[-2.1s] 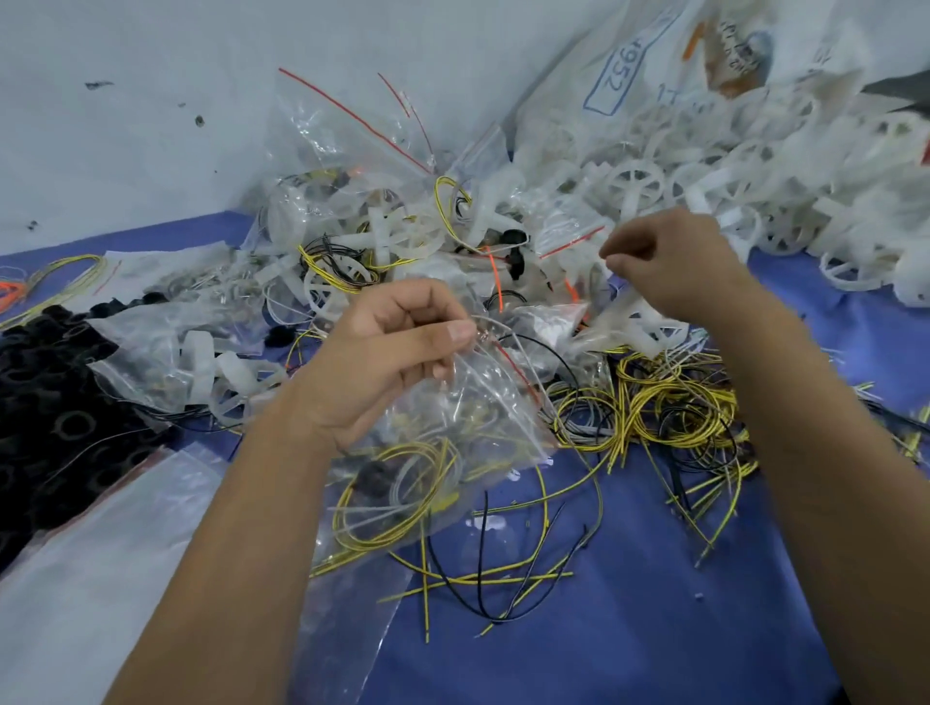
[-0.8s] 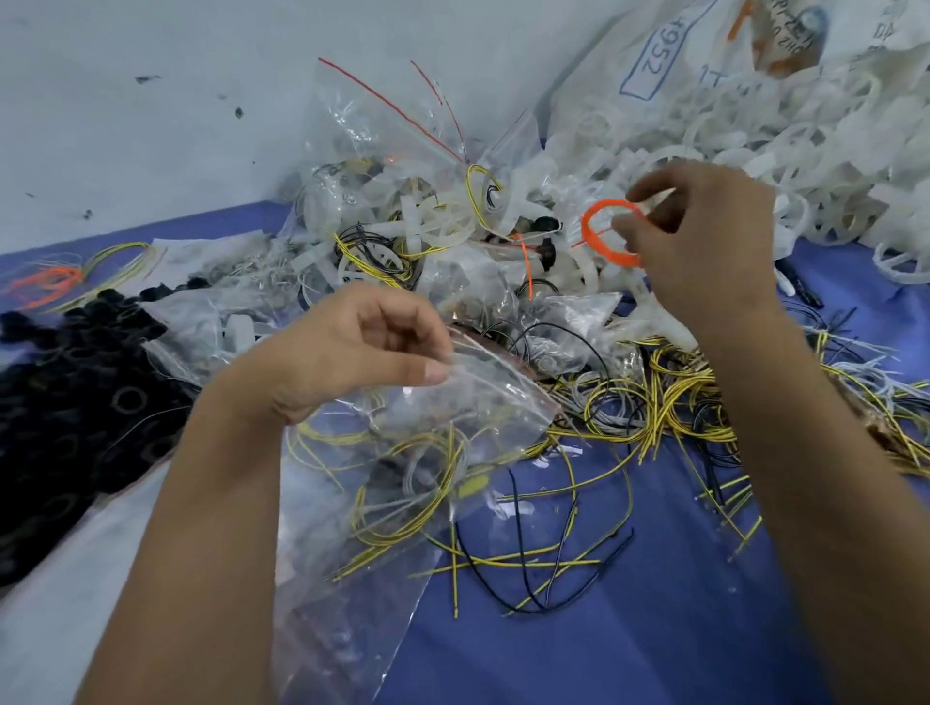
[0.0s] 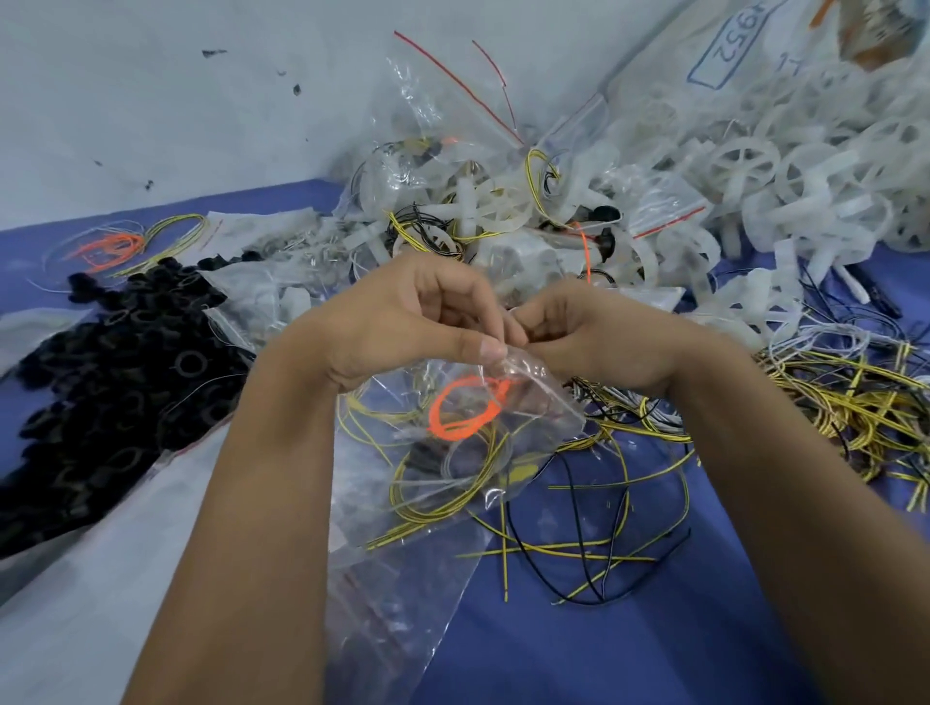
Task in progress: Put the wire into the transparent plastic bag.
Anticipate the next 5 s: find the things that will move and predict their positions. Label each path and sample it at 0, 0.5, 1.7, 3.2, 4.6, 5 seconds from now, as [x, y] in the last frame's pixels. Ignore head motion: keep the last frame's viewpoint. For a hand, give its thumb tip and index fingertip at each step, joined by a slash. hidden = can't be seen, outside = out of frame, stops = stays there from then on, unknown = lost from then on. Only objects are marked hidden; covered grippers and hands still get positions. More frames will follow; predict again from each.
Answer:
transparent zip bag with yellow wires: [458, 436] [450, 442] [446, 409] [442, 408] [433, 415] [429, 414]
orange wire coil: [465, 408] [467, 414] [395, 415] [391, 423] [386, 427] [381, 424]
small clear packet of parts: hidden hidden hidden [567, 272] [402, 408] [392, 422]
thin white wire: hidden [497, 311] [583, 537] stops
left hand: [497, 361]/[495, 347] [447, 388]/[455, 378] [487, 300]/[463, 309] [474, 311]/[463, 301] [496, 326]/[472, 302] [501, 323]/[481, 299]
right hand: [503, 365]/[508, 379] [479, 339]/[482, 355] [548, 276]/[538, 265] [569, 249]/[574, 255] [462, 399]/[437, 380] [456, 389]/[438, 401]

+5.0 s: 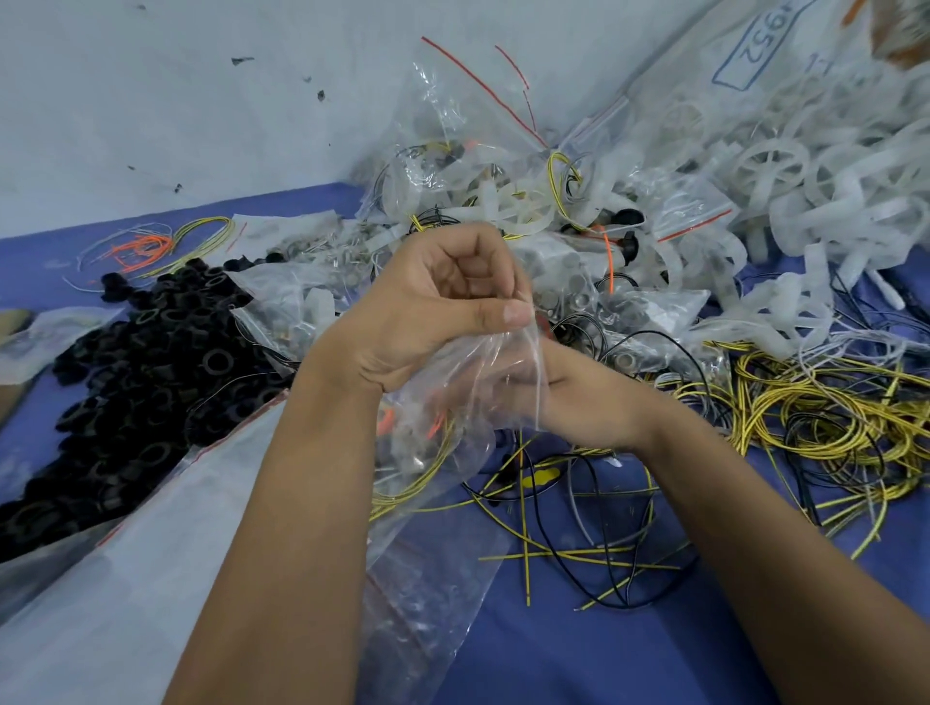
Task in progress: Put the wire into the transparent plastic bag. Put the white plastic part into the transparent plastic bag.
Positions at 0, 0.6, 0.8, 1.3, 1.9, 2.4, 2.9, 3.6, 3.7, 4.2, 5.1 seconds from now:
transparent zip bag with yellow wires: [453, 414] [530, 401] [542, 415] [507, 427] [481, 435] [485, 417] [492, 399] [487, 404] [485, 403] [507, 392] [515, 387]
orange wire coil: [407, 423] [473, 423] [493, 421] [443, 417] [416, 413] [434, 408] [435, 408] [432, 409] [427, 412] [459, 422] [457, 433]
small clear packet of parts: [416, 422] [433, 430] [439, 433] [453, 441] [449, 440] [451, 431] [444, 438] [440, 442] [441, 441] [479, 450] [477, 457]
white plastic wheel: hidden hidden hidden [708, 276] [635, 236] [600, 308] [596, 319] [594, 309] [582, 316] [576, 283] [624, 271]
left hand: [527, 325]/[508, 300] [596, 325]/[572, 309] [609, 337]/[589, 321] [563, 375]/[549, 376] [510, 393]/[529, 373] [510, 340]/[516, 321] [506, 287]/[508, 279] [468, 336]/[472, 340] [465, 332]/[470, 339] [490, 273]/[498, 322] [510, 314]/[543, 293]
right hand: [479, 390]/[461, 402] [700, 264]/[676, 269] [721, 285]/[760, 254] [701, 274]/[720, 247] [682, 214]/[682, 201] [570, 319]/[563, 306] [578, 278]/[542, 291] [582, 289]/[549, 290] [571, 292]/[534, 305] [617, 247]/[558, 269] [602, 279]/[537, 280]

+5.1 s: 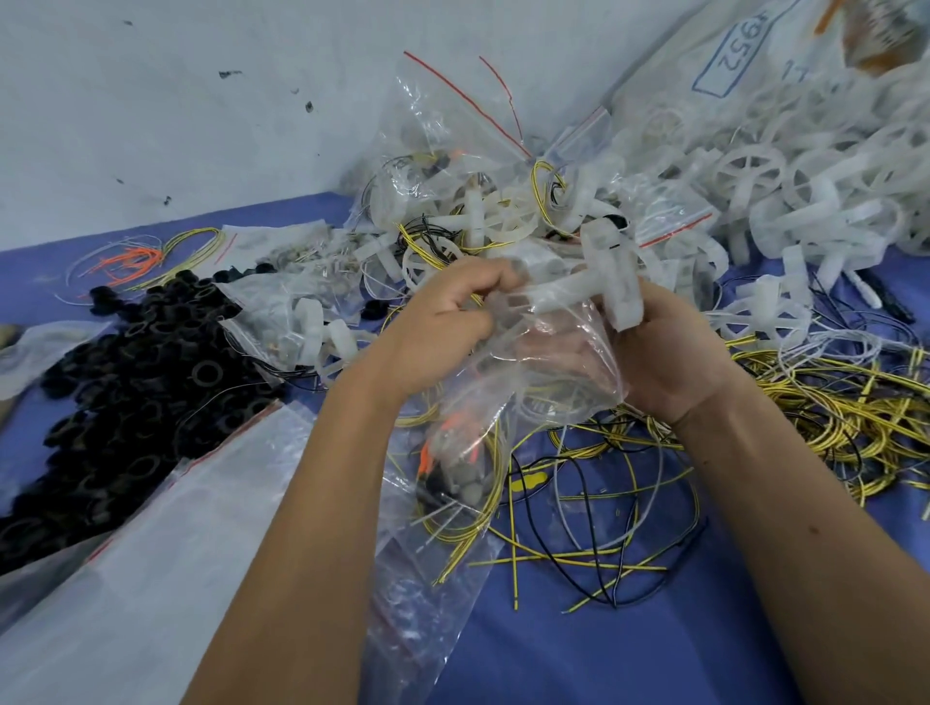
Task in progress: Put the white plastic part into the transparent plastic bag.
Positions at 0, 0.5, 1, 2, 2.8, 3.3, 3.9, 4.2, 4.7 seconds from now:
transparent zip bag with yellow wires: [501, 392] [498, 401] [496, 415] [484, 384] [474, 422] [463, 425] [487, 428] [515, 397] [572, 406]
white plastic wheel: [606, 276] [556, 314] [553, 371] [498, 363] [469, 429] [449, 432] [439, 410] [435, 400] [427, 383]
white plastic wheel: [757, 311] [757, 311] [757, 311] [757, 311] [757, 311] [757, 311] [757, 311] [757, 311] [761, 293]
left hand: [494, 321]/[526, 300] [511, 341]/[518, 324] [480, 337]/[506, 335] [486, 265]/[494, 268] [504, 275]/[513, 275] [515, 253]/[524, 255] [525, 291]/[536, 289] [516, 289]/[525, 292] [562, 321]/[601, 310]
right hand: [585, 284]/[522, 287] [577, 276]/[549, 295] [551, 324]/[531, 337] [526, 335]/[530, 361] [488, 434]/[471, 417] [467, 384]/[462, 406] [508, 388]/[544, 398] [544, 345]/[574, 358] [717, 304]/[727, 283]

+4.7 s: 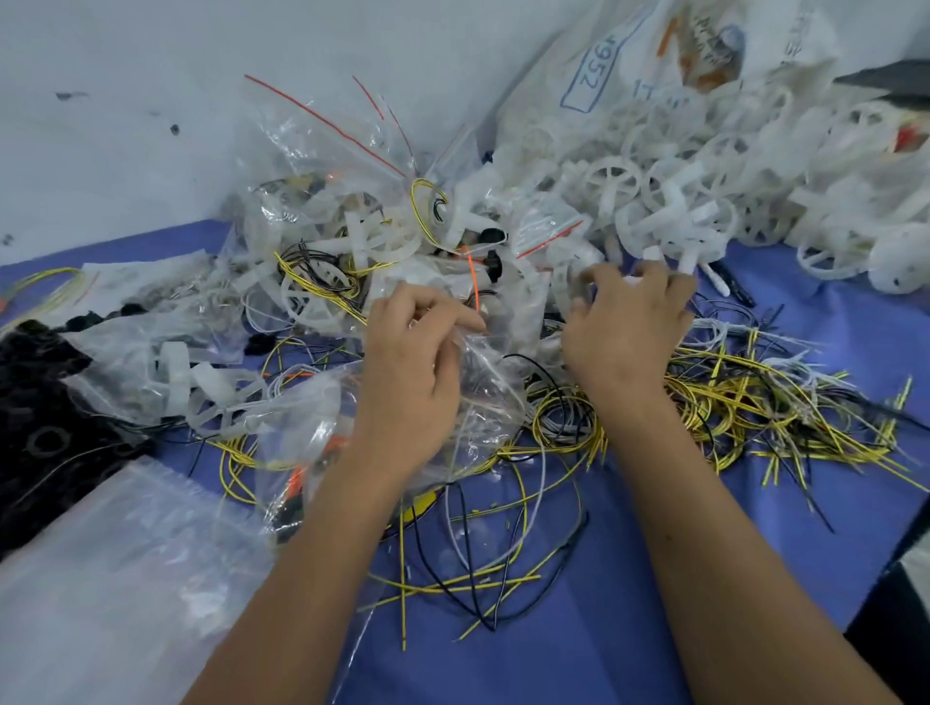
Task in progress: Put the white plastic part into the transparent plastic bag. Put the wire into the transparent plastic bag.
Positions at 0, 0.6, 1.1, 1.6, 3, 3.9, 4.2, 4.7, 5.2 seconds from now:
transparent zip bag with yellow wires: [458, 424] [434, 427] [426, 423] [402, 419] [379, 433] [394, 438] [407, 390] [469, 465] [433, 471]
orange wire coil: [312, 465] hidden hidden hidden hidden [322, 532] [361, 529] [436, 523] [475, 570]
white plastic wheel: [302, 422] hidden hidden hidden hidden [314, 470] [333, 451] [500, 536] [410, 551]
white plastic wheel: [606, 298] [614, 278] [603, 252] [448, 278] [366, 448] [393, 435] [442, 399] [476, 437] [447, 465]
loose yellow and black wires: [472, 584] [472, 584] [472, 584] [472, 584] [472, 584] [472, 584] [472, 584] [553, 610] [556, 609]
left hand: [440, 340]/[475, 326] [421, 344]/[456, 330] [407, 342]/[441, 330] [372, 321]/[403, 310] [387, 300]/[419, 288] [384, 382]/[367, 396] [359, 338]/[378, 325] [301, 296]/[370, 296] [334, 337]/[331, 341]
right hand: [588, 307]/[596, 287] [602, 267]/[607, 245] [610, 246]/[620, 225] [491, 271]/[484, 278] [396, 404]/[422, 406] [463, 291]/[466, 307] [508, 241]/[482, 246] [427, 353]/[415, 358] [423, 317]/[419, 306]

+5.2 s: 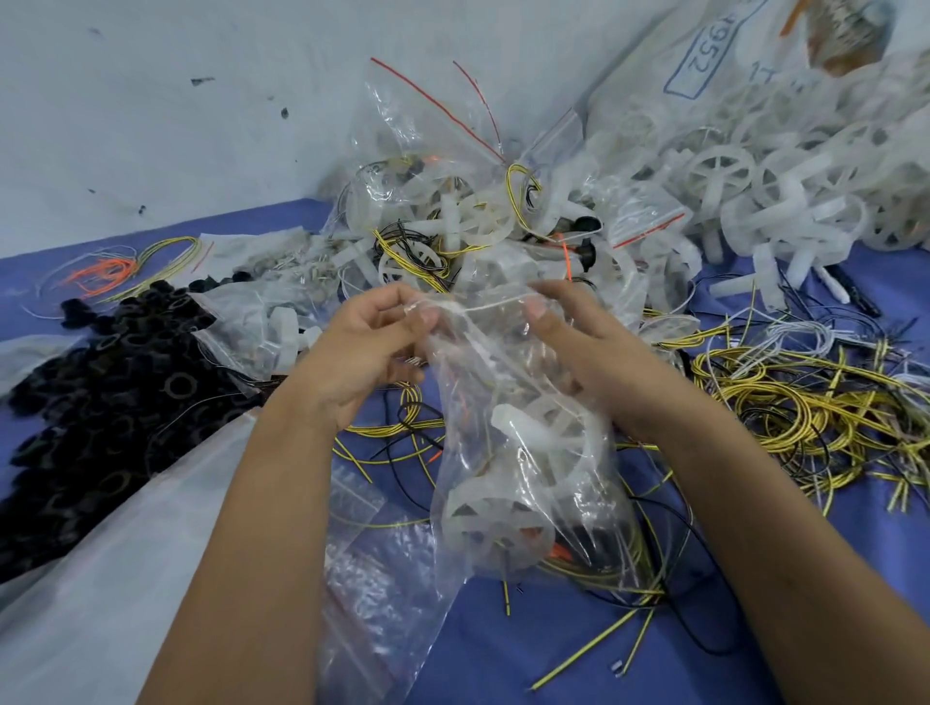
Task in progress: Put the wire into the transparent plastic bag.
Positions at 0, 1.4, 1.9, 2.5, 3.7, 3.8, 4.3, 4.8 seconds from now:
left hand: [438, 312]/[434, 316] [440, 316]/[443, 323] [410, 309]/[407, 314] [397, 307]/[397, 283] [517, 324]/[515, 322] [517, 327]/[515, 322] [517, 325]/[507, 327] [504, 324]/[502, 327]
right hand: [530, 298]/[519, 288] [584, 278]/[599, 265] [571, 286]/[577, 268] [551, 302]/[559, 285] [530, 321]/[535, 320] [529, 322]/[536, 321] [535, 310]/[536, 313] [536, 309]/[536, 317]

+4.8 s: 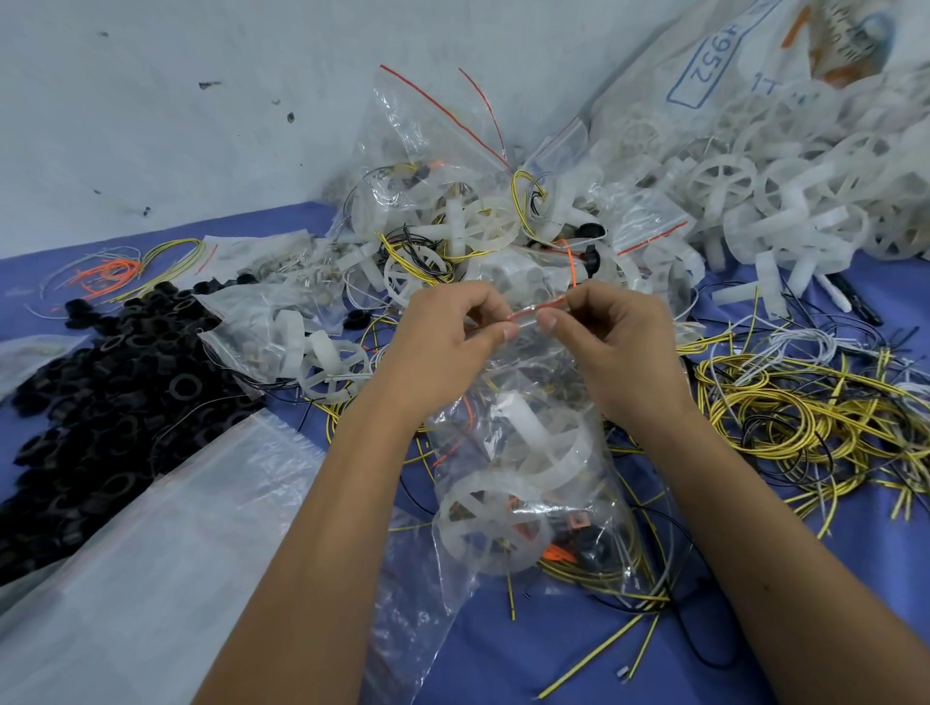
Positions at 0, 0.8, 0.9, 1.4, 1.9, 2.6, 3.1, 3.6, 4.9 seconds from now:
left hand: [510, 328]/[508, 331] [507, 330]/[506, 332] [506, 331]/[506, 331] [503, 334]/[501, 335] [506, 341]/[506, 340] [499, 343]/[497, 339] [495, 341]/[496, 336] [495, 339]/[495, 334] [488, 339]/[487, 335]
right hand: [542, 314]/[542, 322] [521, 332]/[520, 322] [526, 328]/[523, 319] [524, 335]/[520, 330] [521, 338]/[519, 330] [524, 342]/[523, 345] [520, 342]/[523, 343] [523, 341]/[525, 340] [515, 340]/[517, 338]

